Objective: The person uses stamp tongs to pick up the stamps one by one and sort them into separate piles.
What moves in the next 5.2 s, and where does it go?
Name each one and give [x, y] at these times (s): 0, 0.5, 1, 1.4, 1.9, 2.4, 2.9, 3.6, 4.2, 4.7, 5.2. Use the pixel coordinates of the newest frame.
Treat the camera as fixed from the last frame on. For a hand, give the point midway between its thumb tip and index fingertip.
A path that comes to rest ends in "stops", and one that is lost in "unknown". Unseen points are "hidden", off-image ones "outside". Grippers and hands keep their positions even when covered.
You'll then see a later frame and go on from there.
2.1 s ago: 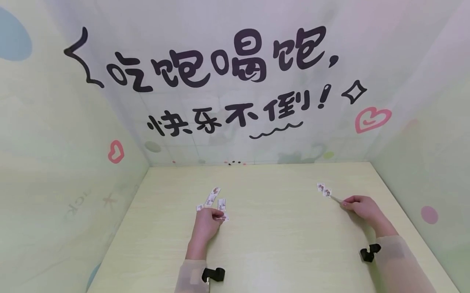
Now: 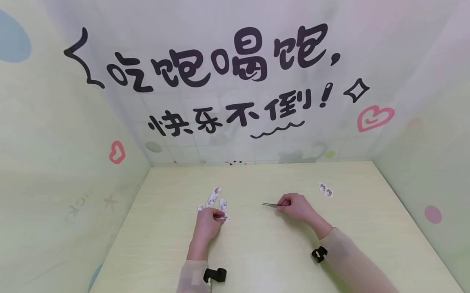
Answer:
metal stamp tongs: [275, 206] [251, 212] [240, 212] [237, 212] [238, 214] [237, 219] [238, 217] [265, 222] stops
white stamp with red picture: [225, 218] [225, 218] [224, 218] [224, 218] [225, 218] [225, 218] [225, 216] [251, 226] stops
left hand: [217, 218] [217, 218] [217, 218] [217, 218] [217, 218] [217, 218] [216, 215] [240, 220] [244, 228] stops
right hand: [270, 208] [246, 214] [236, 214] [233, 215] [233, 216] [233, 221] [234, 219] [261, 221] [261, 221] [261, 224] [261, 226]

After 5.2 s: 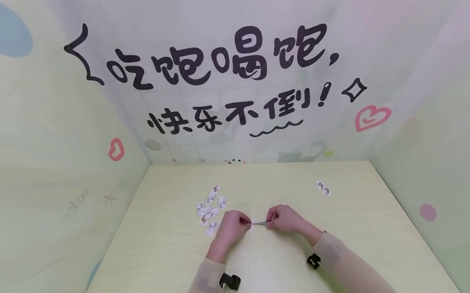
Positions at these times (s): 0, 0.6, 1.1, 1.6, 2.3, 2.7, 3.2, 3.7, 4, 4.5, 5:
metal stamp tongs: [264, 223] [264, 222] [264, 222] [265, 224] [265, 224] [267, 220] [269, 220] [269, 221] [269, 220] [282, 213] [308, 206]
white stamp with red picture: [250, 225] [251, 225] [251, 225] [251, 223] [252, 221] [253, 218] [254, 217] [255, 217] [255, 217] [269, 208] [296, 199]
left hand: [244, 224] [242, 223] [242, 223] [243, 223] [241, 220] [222, 214] [200, 215] [197, 219] stops
right hand: [260, 224] [262, 222] [260, 223] [261, 225] [261, 224] [263, 222] [265, 221] [266, 222] [267, 221] [278, 215] [303, 209]

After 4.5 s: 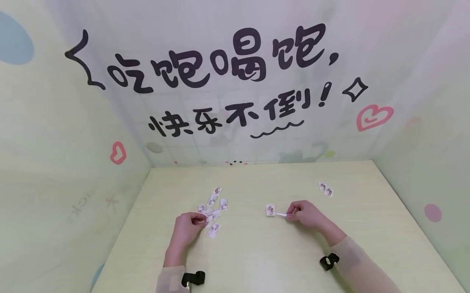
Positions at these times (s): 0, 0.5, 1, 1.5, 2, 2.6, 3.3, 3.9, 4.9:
metal stamp tongs: [284, 215] [311, 207] [326, 202] [332, 201] [332, 200] [332, 201] [334, 205] [335, 207] [286, 205]
white stamp with red picture: [270, 210] [297, 200] [313, 193] [320, 192] stops
right hand: [280, 217] [305, 210] [320, 204] [326, 202] [326, 202] [326, 203] [329, 206] [330, 209] [281, 208]

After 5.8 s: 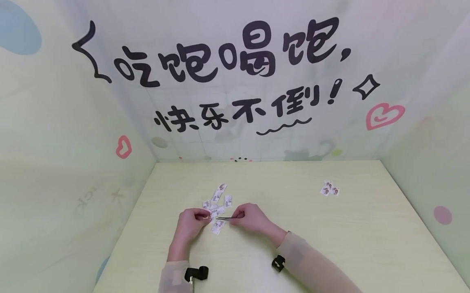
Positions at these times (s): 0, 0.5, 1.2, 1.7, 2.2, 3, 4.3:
metal stamp tongs: [228, 218] [225, 219] [222, 218] [225, 216] [235, 220] [265, 221] [269, 222]
white stamp with red picture: [210, 216] [211, 217] [210, 218] [213, 215] [222, 222] [252, 223] [256, 223]
left hand: [203, 217] [203, 217] [203, 217] [200, 211] [203, 210] [234, 218] [249, 221]
right hand: [224, 221] [221, 222] [218, 221] [220, 218] [232, 221] [261, 221] [265, 222]

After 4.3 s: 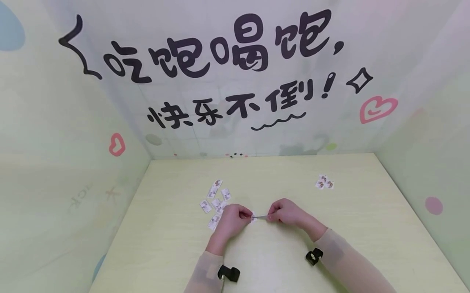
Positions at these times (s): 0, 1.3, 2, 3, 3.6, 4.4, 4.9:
metal stamp tongs: [264, 217] [271, 220] [269, 217] [267, 218] [268, 218] [270, 219] [281, 216]
white stamp with red picture: [252, 218] [258, 221] [258, 224] [256, 222] [256, 219] [258, 217] [268, 213]
right hand: [260, 218] [266, 220] [267, 215] [264, 220] [264, 219] [265, 220] [276, 217]

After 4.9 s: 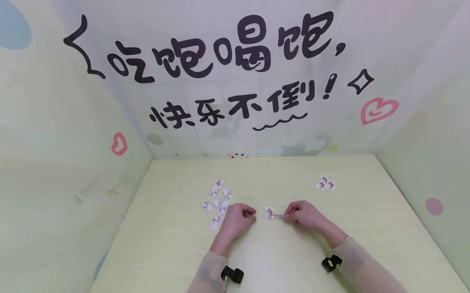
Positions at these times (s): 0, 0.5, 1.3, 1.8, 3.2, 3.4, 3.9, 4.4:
metal stamp tongs: [282, 216] [295, 210] [317, 204] [318, 203] [339, 198] stops
white stamp with red picture: [269, 212] [281, 204] [305, 196] [307, 196] [327, 189] stops
left hand: [248, 215] [232, 203] [210, 184] stops
right hand: [278, 217] [288, 211] [312, 205] [314, 204] [334, 199] stops

